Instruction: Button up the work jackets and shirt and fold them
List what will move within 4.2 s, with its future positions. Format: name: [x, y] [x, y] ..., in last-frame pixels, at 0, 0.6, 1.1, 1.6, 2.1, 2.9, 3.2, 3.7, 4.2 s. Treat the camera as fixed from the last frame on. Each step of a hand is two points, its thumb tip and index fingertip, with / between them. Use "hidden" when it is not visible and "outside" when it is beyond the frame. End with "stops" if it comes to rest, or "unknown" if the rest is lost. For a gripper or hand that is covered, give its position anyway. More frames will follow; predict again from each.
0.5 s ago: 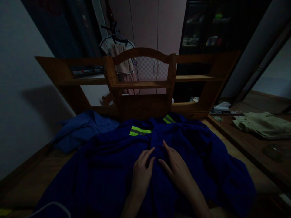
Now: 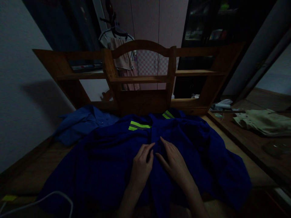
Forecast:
left hand: [152, 151]/[156, 143] [154, 156]/[161, 148] [153, 158]/[161, 149] [155, 157]/[162, 148] [154, 157]/[162, 147] [154, 152]/[155, 151] [151, 151]/[152, 145] [153, 153]/[155, 147] [153, 153]/[155, 150]

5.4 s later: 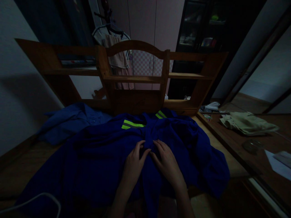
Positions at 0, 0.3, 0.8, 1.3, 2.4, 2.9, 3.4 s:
dark blue work jacket with neon stripes: [139, 159] [139, 159] [139, 159] [139, 159] [139, 159] [139, 159] [133, 160]
left hand: [149, 150]/[146, 142] [148, 150]/[147, 142] [148, 150]/[149, 142] [145, 150]/[150, 142] [144, 151]/[151, 142] [116, 154]/[113, 147] [90, 163]/[84, 157]
right hand: [154, 153]/[153, 141] [154, 153]/[153, 141] [154, 153]/[153, 141] [154, 153]/[152, 142] [154, 154]/[153, 141] [151, 157]/[154, 137] [142, 147]/[141, 132]

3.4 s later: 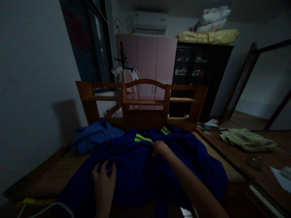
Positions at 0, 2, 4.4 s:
dark blue work jacket with neon stripes: [145, 168] [150, 157] [185, 155]
left hand: [117, 164]/[111, 161] [166, 143]/[162, 136] [125, 167]/[121, 152]
right hand: [153, 156]/[151, 144] [167, 159]/[162, 141] [191, 163]/[188, 162]

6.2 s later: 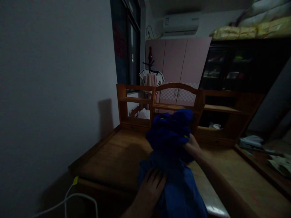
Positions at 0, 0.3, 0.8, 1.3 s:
dark blue work jacket with neon stripes: [170, 133] [123, 131] [130, 134] [130, 134]
lighter blue work shirt: [175, 188] [179, 182] [179, 179] [197, 181]
left hand: [159, 187]/[169, 174] [170, 189]/[175, 178] [168, 184]/[173, 174] [199, 205]/[200, 177]
right hand: [179, 139]/[178, 129] [134, 132]/[135, 121] [163, 148]/[160, 141] [224, 198]/[217, 178]

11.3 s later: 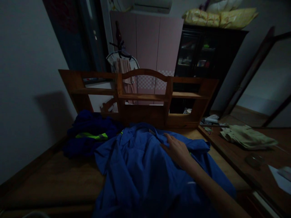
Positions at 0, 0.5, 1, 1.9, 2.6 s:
lighter blue work shirt: [155, 176] [152, 164] [159, 166] [145, 167] [147, 168]
right hand: [163, 145]/[164, 137] [169, 115]/[168, 114] [145, 135]/[147, 131] [153, 125]/[154, 124] [145, 137]/[144, 133]

